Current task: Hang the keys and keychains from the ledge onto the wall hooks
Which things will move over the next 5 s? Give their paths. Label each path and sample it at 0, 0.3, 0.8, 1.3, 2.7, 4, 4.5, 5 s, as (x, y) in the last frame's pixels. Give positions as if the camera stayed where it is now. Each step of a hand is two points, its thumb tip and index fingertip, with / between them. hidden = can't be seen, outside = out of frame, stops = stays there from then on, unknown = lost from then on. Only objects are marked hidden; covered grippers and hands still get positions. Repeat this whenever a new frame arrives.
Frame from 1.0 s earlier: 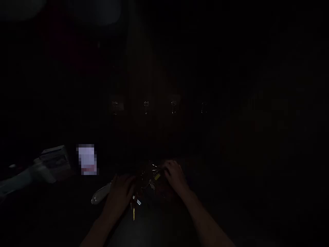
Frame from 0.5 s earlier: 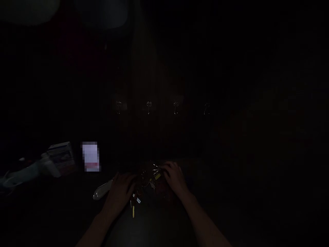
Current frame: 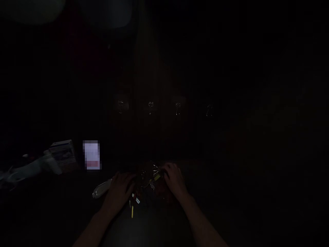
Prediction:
keychain with yellow tag: (157, 177) (157, 177) (156, 172) (187, 140) (205, 124) stops
left hand: (134, 183)/(139, 174) (134, 183)/(139, 175) (133, 183)/(138, 175) (134, 182)/(139, 176) (134, 181)/(140, 174) (130, 181)/(137, 174) (154, 169)/(161, 165) (158, 167)/(158, 164)
right hand: (167, 174)/(160, 169) (166, 174)/(160, 170) (162, 172)/(159, 172) (194, 138)/(195, 139) (208, 124)/(208, 120) (171, 170)/(166, 169) (169, 176)/(166, 175) (175, 173)/(173, 175)

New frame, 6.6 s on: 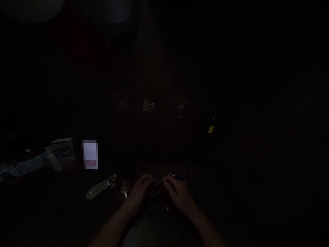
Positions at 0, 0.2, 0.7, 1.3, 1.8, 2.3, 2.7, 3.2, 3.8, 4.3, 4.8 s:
small black keychain: (157, 184) (158, 182) (167, 179) (162, 185) (179, 175) (204, 155) (226, 133) (221, 130) (216, 129) stops
left hand: (152, 177)/(154, 182) (154, 177)/(158, 179) (162, 185)/(163, 185) (161, 184)/(161, 185) (152, 178)/(153, 174) (145, 177)/(147, 171) (145, 177)/(147, 172) (145, 177)/(148, 173) (145, 178)/(148, 174) (147, 180)/(151, 176) (148, 182)/(153, 178)
right hand: (165, 182)/(159, 183) (167, 180)/(161, 179) (170, 174)/(166, 176) (164, 180)/(163, 184) (180, 168)/(178, 169) (204, 150)/(202, 150) (225, 126)/(223, 128) (219, 123)/(217, 124) (213, 139)/(209, 137) (189, 158)/(185, 155) (169, 177)/(164, 174)

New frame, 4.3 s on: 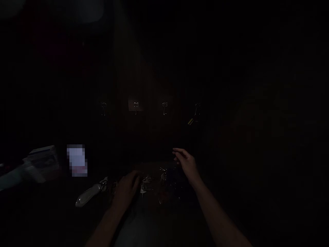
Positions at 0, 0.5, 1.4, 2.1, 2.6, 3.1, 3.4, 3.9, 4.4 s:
dark keychain with metal ring: hidden hidden (152, 177) (152, 175) (151, 176) (151, 176) (153, 176) (151, 177) (162, 172)
left hand: (138, 178)/(142, 174) (139, 179)/(144, 175) (149, 185)/(150, 176) (149, 182)/(149, 173) (146, 177)/(146, 171) (147, 178)/(147, 172) (147, 178)/(148, 174) (148, 177)/(150, 173) (150, 179)/(150, 174)
right hand: (176, 152)/(173, 150) (160, 172)/(154, 170) (154, 173)/(152, 175) (154, 171)/(154, 173) (153, 176)/(152, 165) (152, 179)/(150, 166) (156, 172)/(155, 166) (154, 174)/(152, 175) (161, 165)/(161, 166)

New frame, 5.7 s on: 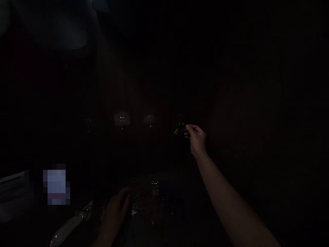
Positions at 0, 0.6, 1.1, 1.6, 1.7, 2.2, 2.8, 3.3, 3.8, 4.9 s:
left hand: (128, 197)/(132, 189) (128, 197)/(132, 190) (129, 199)/(134, 194) (127, 202)/(133, 197) (126, 204)/(133, 195) (128, 204)/(134, 189) (137, 200)/(140, 192) (137, 196)/(139, 191) (133, 194)/(137, 189) (134, 192)/(136, 189)
right hand: (187, 125)/(187, 127) (182, 130)/(184, 129) (171, 158)/(172, 156) (157, 185)/(153, 185) (154, 189)/(148, 188) (144, 194)/(139, 191) (141, 189)/(143, 190) (141, 194)/(142, 192) (146, 187)/(146, 187) (146, 190)/(142, 187)

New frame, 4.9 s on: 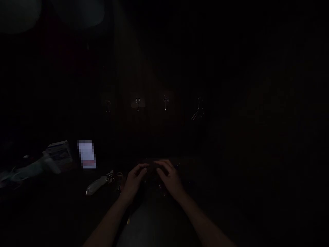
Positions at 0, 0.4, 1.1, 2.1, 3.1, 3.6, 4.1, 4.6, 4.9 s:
keychain with dark fob: (153, 169) (153, 172) (173, 163) (201, 118) (199, 118) (199, 118) (199, 118) hidden hidden
left hand: (148, 168)/(150, 166) (146, 169)/(148, 166) (145, 172)/(147, 166) (143, 172)/(145, 167) (142, 175)/(145, 170) (136, 173)/(141, 171) (144, 176)/(150, 171) (151, 184)/(157, 180) (152, 182)/(156, 174)
right hand: (158, 169)/(155, 165) (160, 169)/(156, 169) (174, 154)/(173, 156) (205, 107)/(206, 108) (184, 142)/(182, 138) (177, 158)/(175, 158) (178, 162)/(174, 161) (182, 162)/(176, 160) (179, 163)/(173, 162)

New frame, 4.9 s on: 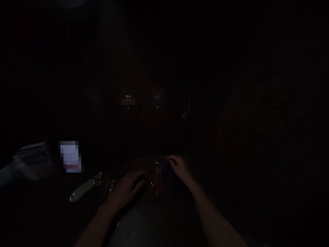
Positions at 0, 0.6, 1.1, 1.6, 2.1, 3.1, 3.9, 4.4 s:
left hand: (144, 182)/(148, 173) (113, 164)/(116, 159) (133, 179)/(137, 176) (101, 164)/(106, 158) (131, 176)/(135, 171) (143, 187)/(156, 179) (145, 184)/(149, 183) (144, 182)/(147, 178)
right hand: (170, 161)/(165, 159) (150, 178)/(144, 177) (148, 185)/(147, 184) (153, 176)/(154, 179) (151, 180)/(149, 180) (163, 165)/(160, 165) (161, 168)/(158, 165) (158, 165)/(156, 167)

